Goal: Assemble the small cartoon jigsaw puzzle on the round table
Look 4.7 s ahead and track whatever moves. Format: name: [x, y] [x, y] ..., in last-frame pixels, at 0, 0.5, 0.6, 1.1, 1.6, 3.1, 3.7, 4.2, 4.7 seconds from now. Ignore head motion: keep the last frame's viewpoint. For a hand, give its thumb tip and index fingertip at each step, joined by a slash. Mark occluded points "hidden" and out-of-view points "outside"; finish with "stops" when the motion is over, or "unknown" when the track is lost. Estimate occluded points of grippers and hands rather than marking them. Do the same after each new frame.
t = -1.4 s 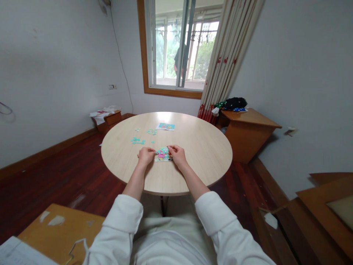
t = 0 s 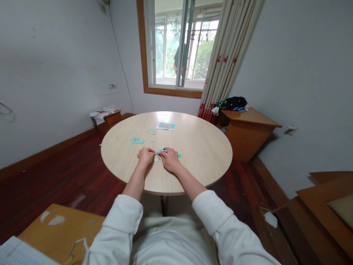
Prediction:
partly assembled cartoon jigsaw puzzle: [165, 155] [165, 155] [165, 155] [165, 155] [166, 155] [177, 151] stops
right hand: [161, 155]/[158, 154] [161, 156]/[159, 154] [161, 156]/[159, 154] [161, 156]/[159, 154] [161, 155]/[159, 153] [176, 150]/[172, 145] [172, 150]/[173, 143] [170, 153]/[172, 147] unknown

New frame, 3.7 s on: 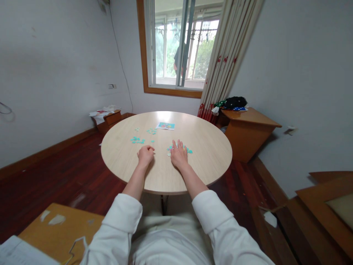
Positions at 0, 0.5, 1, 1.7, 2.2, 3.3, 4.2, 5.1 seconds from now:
left hand: [150, 151]/[155, 151] [150, 151]/[155, 152] [151, 151]/[155, 150] [160, 149]/[155, 145] [158, 145]/[158, 146] [156, 147]/[156, 147] [156, 148]/[157, 147] [151, 140]/[151, 139]

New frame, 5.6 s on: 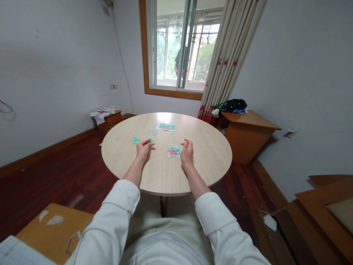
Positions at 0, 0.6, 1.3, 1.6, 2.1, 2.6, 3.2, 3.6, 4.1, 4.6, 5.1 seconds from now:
small turquoise jigsaw piece: [152, 141] [152, 142] [154, 141] [164, 147] [168, 150] [178, 146] stops
left hand: [151, 143]/[150, 140] [152, 141]/[150, 140] [154, 141]/[152, 143] [164, 147]/[162, 148] [168, 152]/[167, 152] [171, 159]/[172, 153] [164, 153]/[166, 155] [163, 153]/[165, 154] [162, 153]/[165, 154] [154, 145]/[154, 144] [157, 145]/[155, 140]
right hand: [187, 143]/[184, 141] [186, 143]/[184, 141] [192, 142]/[187, 141] [175, 146]/[172, 145] [170, 149]/[169, 152] [178, 143]/[179, 146] [179, 144]/[180, 143] stops

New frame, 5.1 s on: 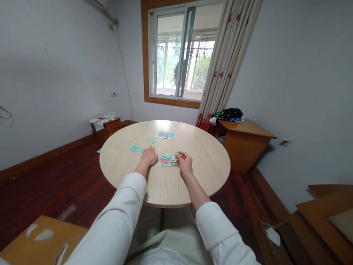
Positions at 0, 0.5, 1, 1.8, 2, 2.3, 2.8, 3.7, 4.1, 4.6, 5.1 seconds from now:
small turquoise jigsaw piece: hidden hidden hidden hidden hidden hidden [152, 150] [151, 162] [152, 162] [152, 162] [149, 155]
left hand: [156, 154]/[154, 149] [158, 152]/[155, 149] [158, 147]/[157, 144] unknown

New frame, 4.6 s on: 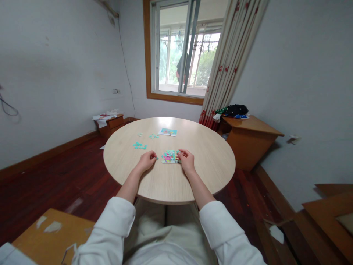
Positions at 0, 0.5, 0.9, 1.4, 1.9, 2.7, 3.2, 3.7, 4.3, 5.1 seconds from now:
small turquoise jigsaw piece: [157, 158] [153, 151] [153, 151] [152, 151] [153, 153] [159, 156] [161, 157] [163, 158] stops
left hand: [156, 159]/[156, 158] [154, 151]/[153, 150] [153, 151]/[152, 148] [154, 151]/[152, 151] [154, 151]/[150, 152] [159, 154]/[156, 155] [162, 156]/[160, 156] [163, 157]/[162, 158] stops

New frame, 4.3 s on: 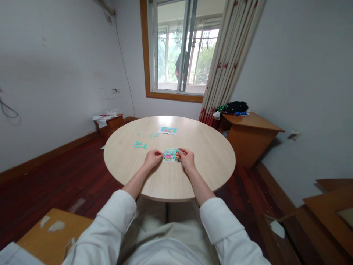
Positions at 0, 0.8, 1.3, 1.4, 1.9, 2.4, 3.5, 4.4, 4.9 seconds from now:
left hand: [163, 156]/[162, 156] [162, 157]/[163, 158] [162, 158]/[163, 158] [162, 158]/[162, 158] [162, 158]/[163, 158] [160, 155]/[163, 155] [160, 157]/[165, 158] [165, 160]/[171, 159] [165, 161]/[171, 158]

